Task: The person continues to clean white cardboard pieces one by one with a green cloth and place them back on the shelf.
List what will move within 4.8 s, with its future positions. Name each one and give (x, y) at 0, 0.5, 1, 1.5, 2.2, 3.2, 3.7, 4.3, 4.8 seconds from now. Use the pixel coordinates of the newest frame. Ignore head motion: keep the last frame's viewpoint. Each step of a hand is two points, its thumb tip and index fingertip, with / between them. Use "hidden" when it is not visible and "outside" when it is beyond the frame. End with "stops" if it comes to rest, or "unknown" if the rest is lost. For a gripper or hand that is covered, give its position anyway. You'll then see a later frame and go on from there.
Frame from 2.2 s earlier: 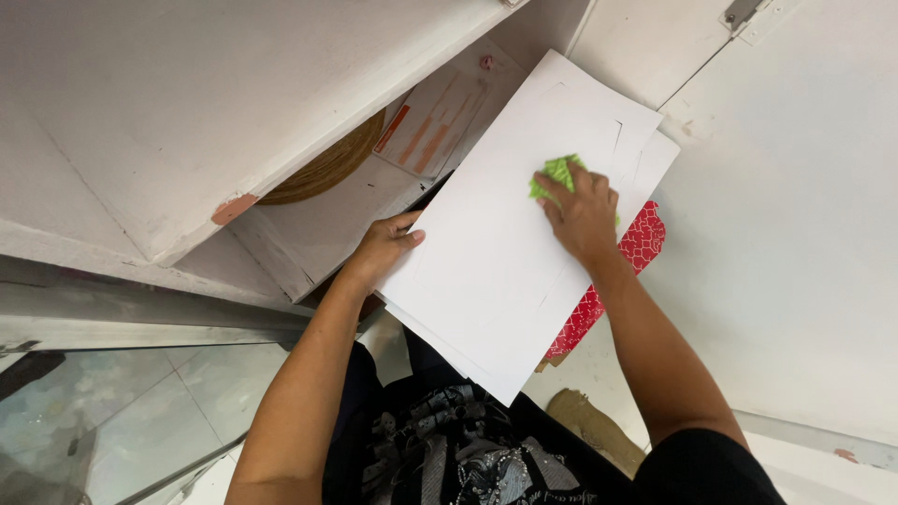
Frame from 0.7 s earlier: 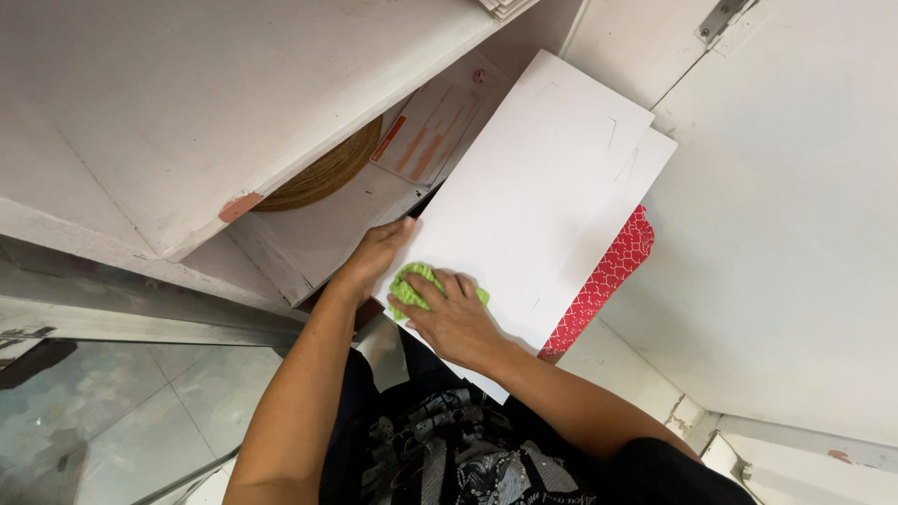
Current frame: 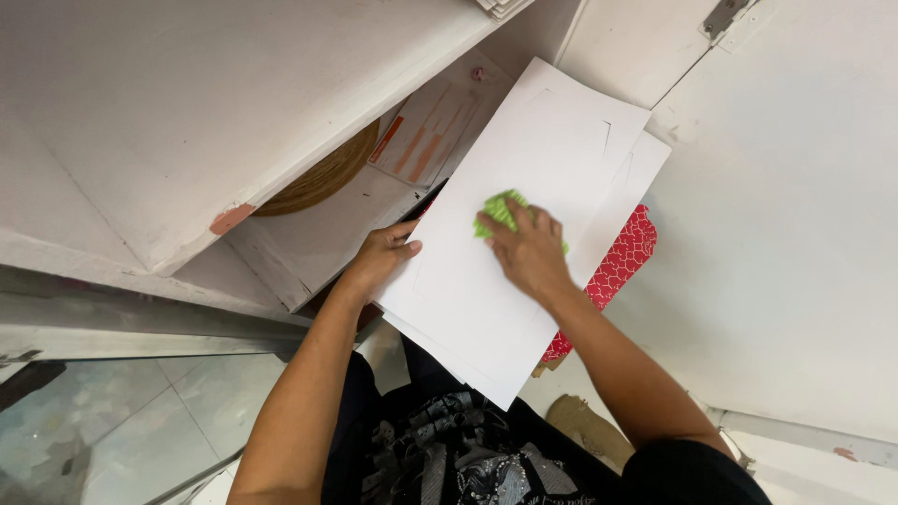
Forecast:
green cloth: (505, 215) (587, 138) (615, 122) (520, 180) (512, 119) (564, 95) (588, 118) (500, 198) (439, 276)
white cardboard sheet: (514, 229) (513, 231) (510, 235) (513, 240) (506, 241) (515, 244) (507, 246) (510, 242) (509, 235)
left hand: (421, 243)/(424, 223) (424, 241)/(425, 223) (421, 242)/(423, 222) (410, 246)/(412, 225) (410, 243)/(414, 224) (408, 246)/(412, 228) stops
right hand: (491, 244)/(480, 220) (567, 152)/(567, 134) (588, 128)/(595, 113) (501, 201)/(498, 176) (496, 139)/(488, 123) (543, 109)/(543, 99) (565, 134)/(568, 119) (485, 225)/(476, 201) (428, 308)/(412, 287)

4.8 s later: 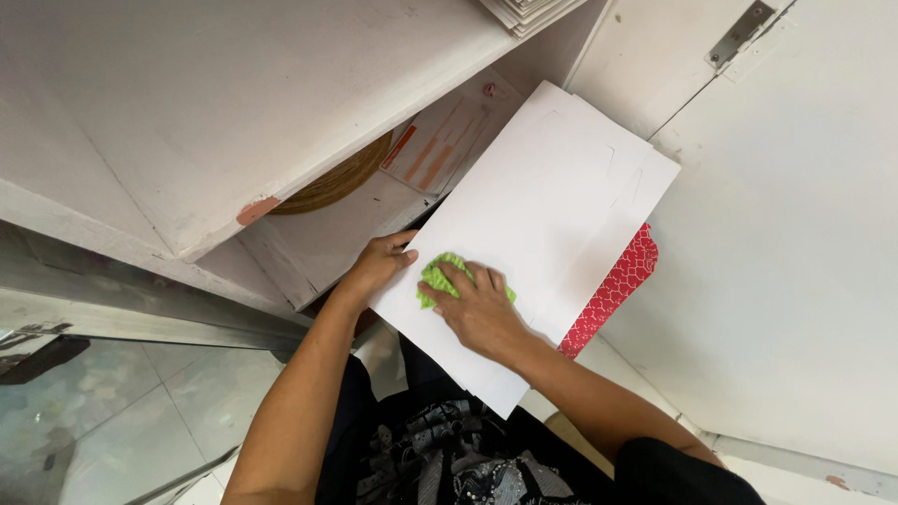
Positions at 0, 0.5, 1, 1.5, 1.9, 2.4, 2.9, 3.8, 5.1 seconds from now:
green cloth: (449, 279) (494, 171) (482, 183) (440, 234) (418, 305) (472, 309) (557, 203) (607, 146) (676, 291)
white cardboard sheet: (518, 244) (516, 250) (515, 252) (516, 250) (517, 242) (520, 235) (514, 244) (513, 248) (612, 202)
left hand: (416, 253)/(418, 234) (418, 253)/(421, 234) (419, 250)/(422, 234) (389, 213)/(420, 237) (414, 256)/(416, 246) (425, 258)/(426, 245) (426, 255)/(427, 242) (425, 255)/(425, 241) (431, 257)/(440, 218)
right hand: (437, 310)/(422, 289) (478, 193)/(471, 172) (465, 203)/(462, 184) (423, 262)/(415, 238) (407, 336)/(394, 319) (463, 342)/(447, 322) (542, 228)/(535, 204) (583, 161)/(586, 143) (700, 247)/(676, 235)

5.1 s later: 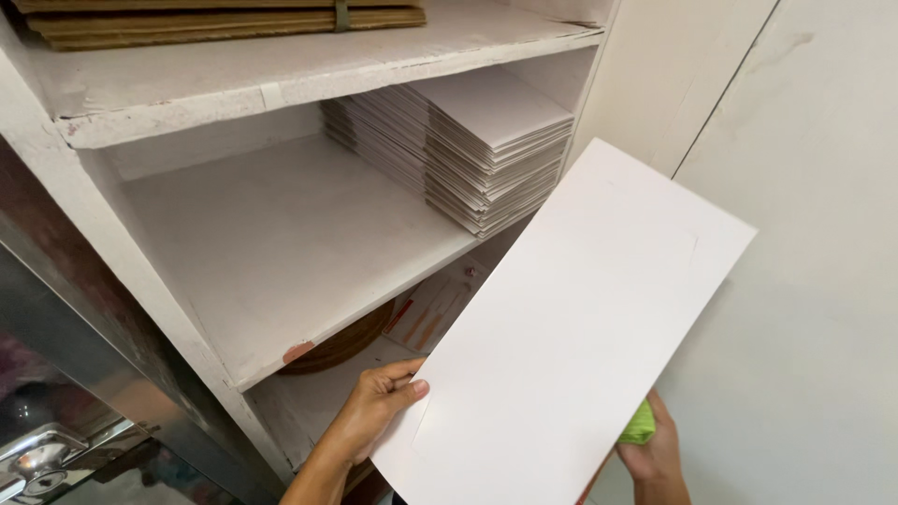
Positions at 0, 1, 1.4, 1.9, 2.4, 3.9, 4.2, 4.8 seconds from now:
green cloth: (638, 424) (586, 345) (567, 316) (595, 255) (582, 191) (543, 156) (542, 154) (547, 167)
white cardboard sheet: (561, 344) (514, 266) (501, 204) (503, 144) (515, 116) (496, 102) stops
left hand: (426, 387)/(433, 358) (422, 324)/(427, 297) (436, 237)/(423, 223) (445, 162)/(417, 157) (510, 163)/(446, 144) (490, 137)/(446, 117) (483, 134)/(444, 114) (491, 173)/(457, 151)
right hand: (645, 382)/(625, 374) (585, 310)/(587, 319) (599, 264)/(573, 250) (649, 225)/(597, 211) (619, 155)/(595, 144) (548, 119)/(568, 122) (545, 122)/(559, 119) (550, 136)/(556, 129)

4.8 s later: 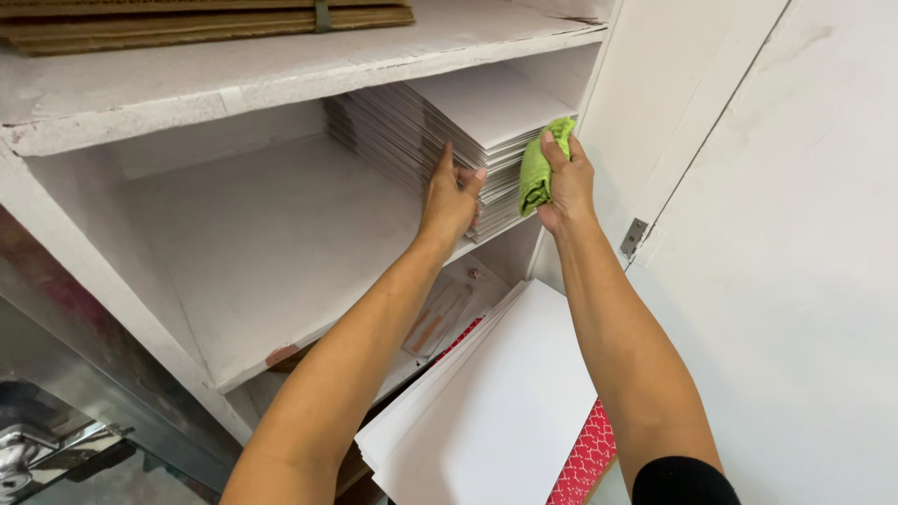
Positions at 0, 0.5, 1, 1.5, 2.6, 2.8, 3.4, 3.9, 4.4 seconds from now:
green cloth: (542, 166) (535, 271) (527, 356) (512, 369) (443, 412) (439, 419) (515, 329) (550, 303) (507, 330)
white cardboard sheet: (498, 404) (498, 404) (498, 404) (498, 404) (487, 392) stops
left hand: (479, 172)/(447, 149) (479, 314)/(478, 289) (428, 395)/(436, 385) (424, 410)/(424, 402) (414, 400)/(415, 393) (417, 395)/(417, 388) stops
right hand: (544, 134)/(553, 127) (536, 248)/(538, 239) (509, 358)/(514, 330) (495, 388)/(497, 360) (433, 437)/(427, 399) (428, 444)/(419, 408) (507, 343)/(500, 320) (536, 307)/(540, 291) (497, 346)/(494, 323)

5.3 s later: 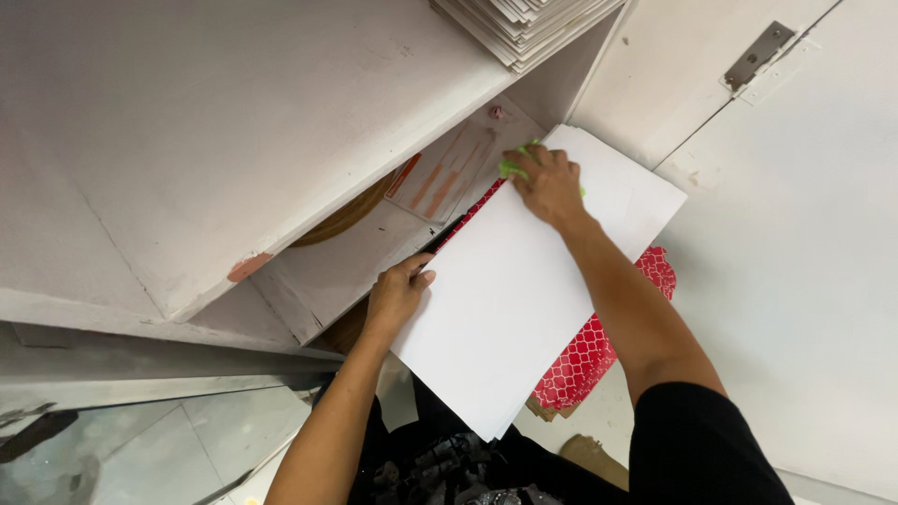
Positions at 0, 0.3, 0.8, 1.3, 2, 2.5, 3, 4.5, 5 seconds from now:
green cloth: (525, 163) (548, 144) (586, 145) (618, 171) (565, 242) (432, 369) (466, 286) (428, 379) (503, 310)
white cardboard sheet: (533, 275) (534, 276) (531, 278) (529, 276) (528, 269) (536, 256) (528, 260) stops
right hand: (510, 179)/(509, 157) (532, 151)/(532, 131) (578, 157)/(576, 135) (607, 183)/(610, 161) (552, 259)/(547, 233) (424, 401)/(401, 381) (460, 314)/(440, 288) (424, 411)/(399, 391) (494, 339)/(477, 310)

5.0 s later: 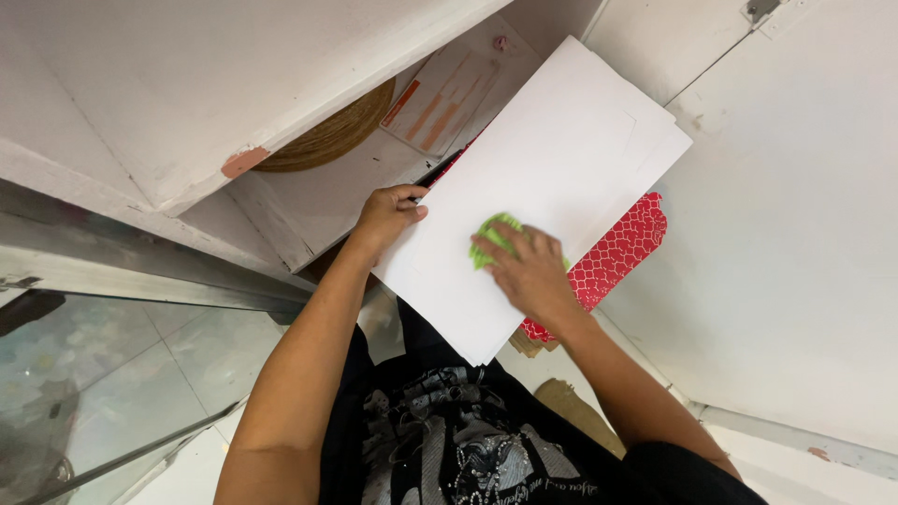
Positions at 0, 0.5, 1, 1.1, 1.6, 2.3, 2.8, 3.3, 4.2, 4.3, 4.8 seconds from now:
green cloth: (500, 240) (559, 151) (563, 144) (543, 155) (462, 194) (509, 100) (559, 71) (620, 87) (536, 196) (521, 208) (539, 188)
right hand: (489, 269)/(474, 239) (544, 169)/(543, 137) (544, 156)/(547, 129) (528, 171)/(528, 142) (448, 219)/(436, 192) (493, 119)/(491, 93) (540, 85)/(547, 58) (603, 97)/(609, 72) (518, 217)/(513, 185) (504, 232)/(497, 200) (522, 211)/(517, 176)

